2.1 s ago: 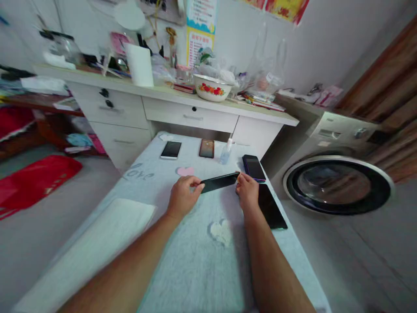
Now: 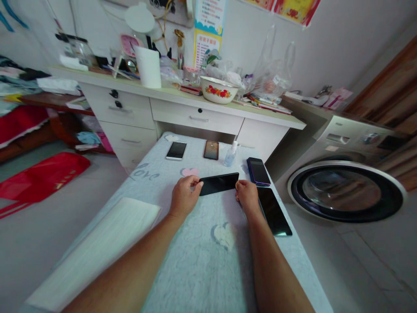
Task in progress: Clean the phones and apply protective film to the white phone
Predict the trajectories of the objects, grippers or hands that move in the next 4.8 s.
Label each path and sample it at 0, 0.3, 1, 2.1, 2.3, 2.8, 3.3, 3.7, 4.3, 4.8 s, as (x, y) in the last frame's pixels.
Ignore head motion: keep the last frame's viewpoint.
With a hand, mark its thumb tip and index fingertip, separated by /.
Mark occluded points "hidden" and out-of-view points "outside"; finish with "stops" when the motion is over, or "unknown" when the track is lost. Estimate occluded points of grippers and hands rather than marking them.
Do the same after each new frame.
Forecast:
black smartphone: (218, 183) (217, 185) (216, 189) (214, 191) stops
left hand: (201, 184)/(200, 184) (199, 183)/(198, 182) (196, 185)/(198, 182) (190, 186)/(196, 186) stops
right hand: (238, 186)/(237, 190) (237, 186)/(234, 188) (236, 181)/(234, 183) (222, 187)/(218, 190) (217, 189)/(213, 191) (229, 184)/(226, 186) (212, 189)/(209, 191) (204, 196)/(199, 197) (213, 190)/(209, 190) (225, 184)/(222, 186)

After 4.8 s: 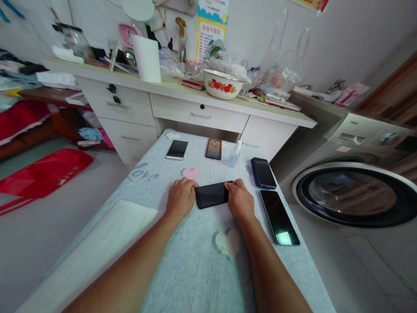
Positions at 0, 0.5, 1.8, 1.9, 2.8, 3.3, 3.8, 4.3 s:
right hand: (228, 187)/(225, 188) (223, 192)/(217, 190) (207, 195)/(200, 193) (206, 195)/(198, 193) (203, 197)/(194, 195) (207, 193)/(201, 192) (207, 193)/(200, 190) (204, 194)/(196, 192)

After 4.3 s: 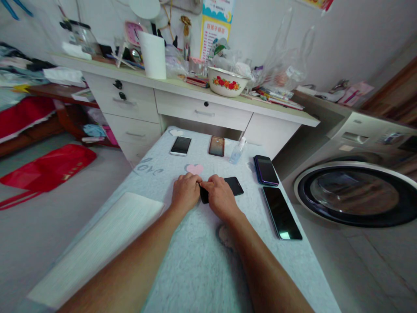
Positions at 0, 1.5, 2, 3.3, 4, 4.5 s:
left hand: (197, 184)/(200, 184) (200, 182)/(201, 184) (206, 194)/(202, 184) (204, 204)/(202, 186) stops
right hand: (208, 188)/(200, 186) (226, 185)/(219, 180) (233, 182)/(226, 179) (230, 185)/(222, 182) (238, 183)/(233, 182) (228, 185)/(222, 182)

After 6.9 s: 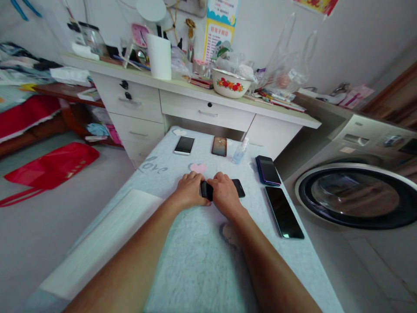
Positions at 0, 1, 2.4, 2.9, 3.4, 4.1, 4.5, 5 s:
right hand: (211, 187)/(208, 185) (206, 190)/(201, 183) (207, 190)/(202, 189) (208, 190)/(203, 192) (210, 195)/(206, 198) (214, 194)/(206, 193) (213, 194)/(207, 194) (210, 198)/(206, 200)

